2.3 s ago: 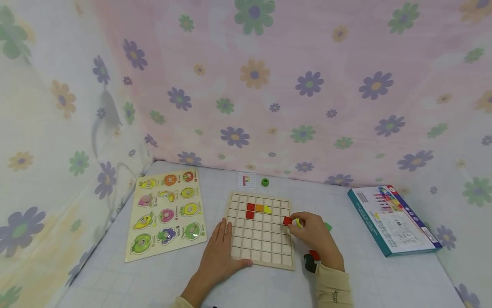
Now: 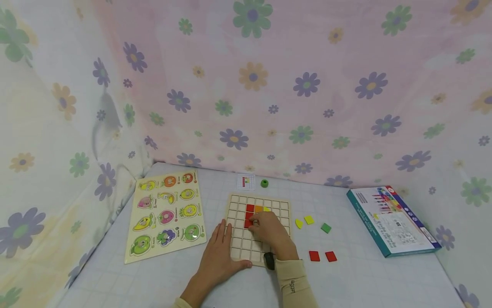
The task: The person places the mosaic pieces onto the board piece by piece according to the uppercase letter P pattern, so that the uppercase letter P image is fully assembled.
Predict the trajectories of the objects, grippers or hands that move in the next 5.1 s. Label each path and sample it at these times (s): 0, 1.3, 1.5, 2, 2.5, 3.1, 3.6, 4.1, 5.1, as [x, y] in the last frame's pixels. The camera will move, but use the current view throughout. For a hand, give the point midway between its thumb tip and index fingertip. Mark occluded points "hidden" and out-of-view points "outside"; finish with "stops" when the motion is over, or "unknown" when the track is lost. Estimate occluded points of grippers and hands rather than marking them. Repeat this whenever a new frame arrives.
red square tile: [331, 257] [331, 257] [331, 257] [331, 257] [331, 257] [330, 251] [329, 242] [325, 238] [294, 228]
right hand: [253, 227] [290, 226] [311, 232] [336, 251] [336, 257] [334, 255] [333, 247] [330, 240] [297, 231]

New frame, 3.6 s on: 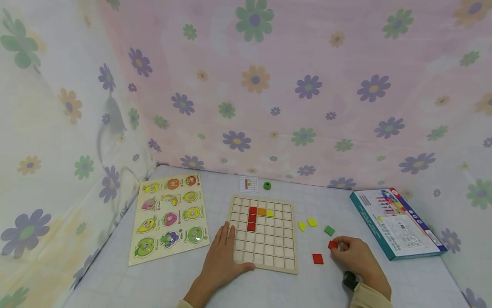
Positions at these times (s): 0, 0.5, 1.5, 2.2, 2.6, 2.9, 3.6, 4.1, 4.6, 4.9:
red square tile: [333, 245] [329, 240] [297, 230] [263, 229] [251, 232] stops
right hand: [337, 249] [333, 243] [300, 233] [267, 233] [255, 236] [255, 238] [252, 238] [276, 231] [315, 246] [322, 258]

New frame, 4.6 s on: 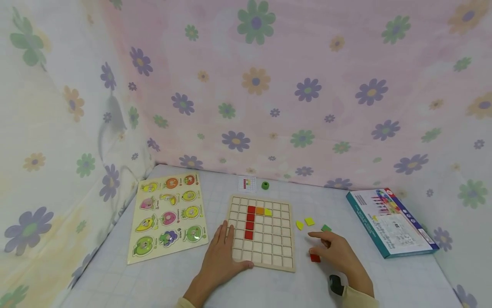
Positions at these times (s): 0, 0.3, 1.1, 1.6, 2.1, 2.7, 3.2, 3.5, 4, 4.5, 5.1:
red square tile: [315, 258] [315, 258] [314, 252] [310, 249] [291, 245] [256, 242] [246, 244] stops
right hand: [312, 244] [319, 256] [319, 257] [317, 254] [297, 250] [262, 246] [252, 248] [253, 247] [253, 247] [250, 247] [251, 243]

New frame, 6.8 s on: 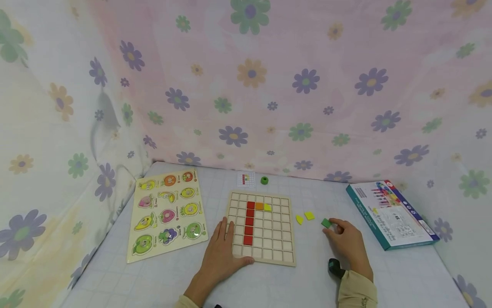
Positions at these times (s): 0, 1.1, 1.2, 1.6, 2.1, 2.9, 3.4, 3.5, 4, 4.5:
green square tile: [326, 223] [324, 221] [322, 221] [310, 220] [286, 216] [258, 222] stops
right hand: [331, 227] [330, 226] [328, 225] [317, 223] [291, 220] [265, 226] [265, 226] [265, 226] [265, 222] [294, 217]

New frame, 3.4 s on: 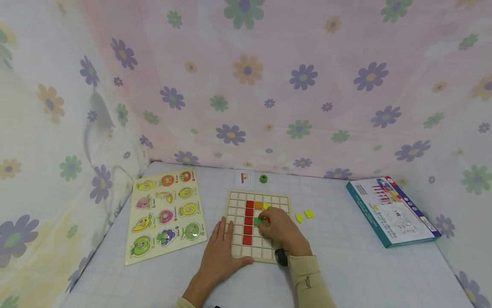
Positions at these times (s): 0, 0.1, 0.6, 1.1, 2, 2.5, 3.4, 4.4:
yellow curved tile: [299, 217] [299, 217] [299, 217] [299, 217] [300, 217] [299, 220] [297, 217] [268, 218]
right hand: [264, 225] [264, 225] [264, 222] [293, 216] [305, 221] [304, 221] [300, 219] [270, 222]

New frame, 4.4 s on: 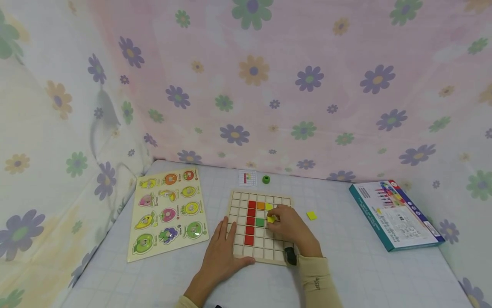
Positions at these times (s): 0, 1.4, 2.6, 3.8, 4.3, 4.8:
yellow square tile: [311, 215] [311, 215] [311, 215] [311, 214] [309, 214] [296, 214]
right hand: [272, 223] [269, 225] [310, 214] [318, 218] [316, 218] [303, 217]

